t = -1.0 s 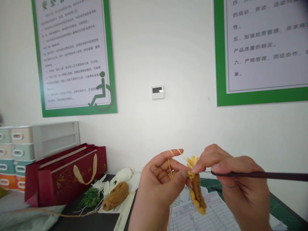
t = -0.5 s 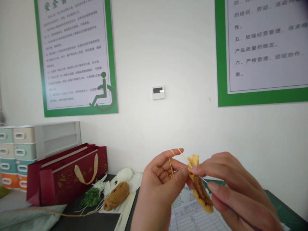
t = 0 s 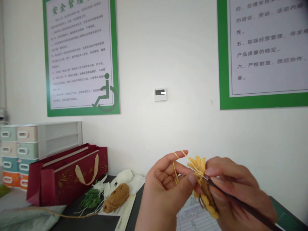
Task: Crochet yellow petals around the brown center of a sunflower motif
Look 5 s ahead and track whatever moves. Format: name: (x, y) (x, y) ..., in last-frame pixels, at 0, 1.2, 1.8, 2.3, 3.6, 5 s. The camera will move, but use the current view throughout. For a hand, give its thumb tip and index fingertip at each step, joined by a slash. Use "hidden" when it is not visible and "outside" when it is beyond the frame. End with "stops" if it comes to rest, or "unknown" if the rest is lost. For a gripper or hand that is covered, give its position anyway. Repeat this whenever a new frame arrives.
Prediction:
dark-handled crochet hook: (236, 201) (237, 196) (236, 195) (232, 196) (238, 169) (216, 184)
yellow and brown crocheted sunflower motif: (205, 187) (201, 175) (201, 170) (203, 173) (207, 180) (212, 185)
left hand: (201, 173)/(188, 154) (193, 168)/(187, 149) (198, 165)/(181, 144) (198, 165)/(182, 146) (205, 167)/(189, 149) (212, 175)/(205, 161)
right hand: (210, 183)/(213, 184) (205, 178)/(204, 177) (205, 176)/(210, 186) (210, 180)/(207, 189) (218, 160)/(218, 171) (207, 185)/(217, 186)

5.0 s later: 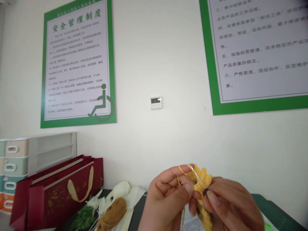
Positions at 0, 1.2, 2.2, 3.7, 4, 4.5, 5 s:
dark-handled crochet hook: (208, 193) (205, 188) (240, 174) hidden (252, 186) (233, 188) (249, 182)
yellow and brown crocheted sunflower motif: (203, 194) (198, 197) (200, 198) (198, 189) (197, 196) (199, 189) (205, 204)
left hand: (201, 185)/(195, 171) (192, 179)/(176, 149) (192, 180)/(177, 155) (195, 176)/(175, 152) (190, 173)/(171, 151) (194, 178)/(178, 152) (194, 183)/(189, 157)
right hand: (200, 195)/(208, 195) (199, 183)/(200, 189) (226, 178)/(220, 174) unknown

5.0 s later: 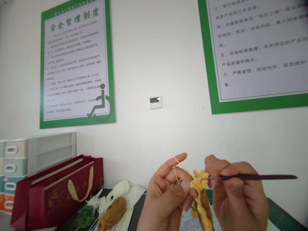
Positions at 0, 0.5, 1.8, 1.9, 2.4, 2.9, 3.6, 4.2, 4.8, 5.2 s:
dark-handled crochet hook: (244, 177) (230, 194) (225, 170) (220, 168) (237, 170) (246, 182) (228, 198) (248, 195) (237, 197) (245, 181)
yellow and brown crocheted sunflower motif: (203, 200) (199, 189) (207, 198) (202, 196) (197, 194) (195, 191) (195, 186) (198, 192) (197, 195) (197, 191)
left hand: (191, 179)/(187, 155) (195, 178)/(182, 152) (198, 183)/(191, 156) (194, 179)/(188, 157) (192, 177)/(186, 161) (192, 176)/(186, 161) (192, 174)/(179, 153) (191, 174)/(182, 157) (188, 173)/(180, 157) (190, 175)/(180, 156)
right hand: (229, 175)/(226, 177) (205, 180)/(207, 184) (216, 172)/(213, 172) (219, 169)/(215, 170) (224, 176)/(220, 172) (219, 183)/(216, 181) (202, 184)/(203, 184) (218, 182)/(215, 193) (213, 188)/(208, 189) (222, 178)/(216, 179)

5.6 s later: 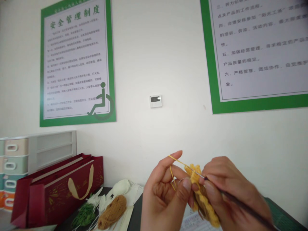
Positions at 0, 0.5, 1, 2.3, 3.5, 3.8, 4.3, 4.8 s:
dark-handled crochet hook: (233, 199) (222, 170) (239, 169) (226, 192) (209, 165) (245, 179) (225, 200) (231, 186)
yellow and brown crocheted sunflower motif: (201, 195) (203, 193) (199, 191) (192, 175) (193, 186) (194, 190) (194, 189) (206, 198)
left hand: (193, 177)/(180, 153) (193, 177)/(180, 150) (192, 177)/(179, 151) (192, 172)/(173, 152) (190, 171)/(182, 156) (190, 172)/(180, 155) (190, 173)/(172, 147) (198, 180)/(185, 151)
right hand: (206, 182)/(207, 186) (216, 170)/(212, 174) (226, 175)/(219, 174) (202, 182)/(206, 188) (203, 159)/(202, 173) (216, 172)/(210, 173) (198, 182)/(202, 187) (215, 179)/(215, 180)

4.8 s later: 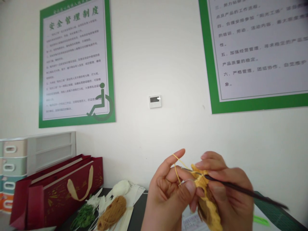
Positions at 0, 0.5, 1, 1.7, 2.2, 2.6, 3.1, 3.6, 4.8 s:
dark-handled crochet hook: (231, 185) (233, 169) (250, 175) (231, 202) (215, 201) (218, 164) (208, 194) (220, 166) (211, 193)
yellow and brown crocheted sunflower motif: (206, 198) (199, 193) (198, 195) (199, 191) (197, 184) (195, 186) (200, 183) (196, 203) (204, 200)
left hand: (198, 180)/(185, 151) (192, 174)/(182, 156) (193, 174)/(182, 158) (194, 174)/(176, 153) (194, 172)/(176, 153) (190, 171)/(181, 156) (196, 177)/(189, 156) (189, 177)/(188, 167) (205, 191)/(191, 160)
right hand: (215, 179)/(215, 179) (224, 171)/(218, 170) (229, 176)/(222, 174) (205, 188)/(208, 189) (203, 186)/(201, 192) (212, 160)/(208, 174) (199, 182)/(200, 192) (219, 162)/(212, 172) (207, 191)/(210, 195)

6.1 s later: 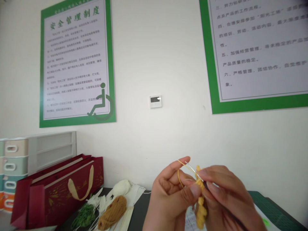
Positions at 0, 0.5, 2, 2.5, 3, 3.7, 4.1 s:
dark-handled crochet hook: (212, 192) (216, 166) (219, 211) (216, 208) (216, 186) (217, 165) (197, 168)
yellow and brown crocheted sunflower motif: (201, 198) (202, 205) (200, 202) (198, 199) (193, 189) (194, 201) (198, 205)
left hand: (203, 186)/(186, 158) (196, 178)/(183, 158) (195, 178)/(182, 160) (194, 175)/(179, 155) (192, 175)/(173, 152) (193, 180)/(179, 156) (192, 178)/(178, 156)
right hand: (203, 185)/(207, 183) (218, 166)/(212, 168) (204, 194)/(206, 203) (201, 190)/(201, 196) unknown

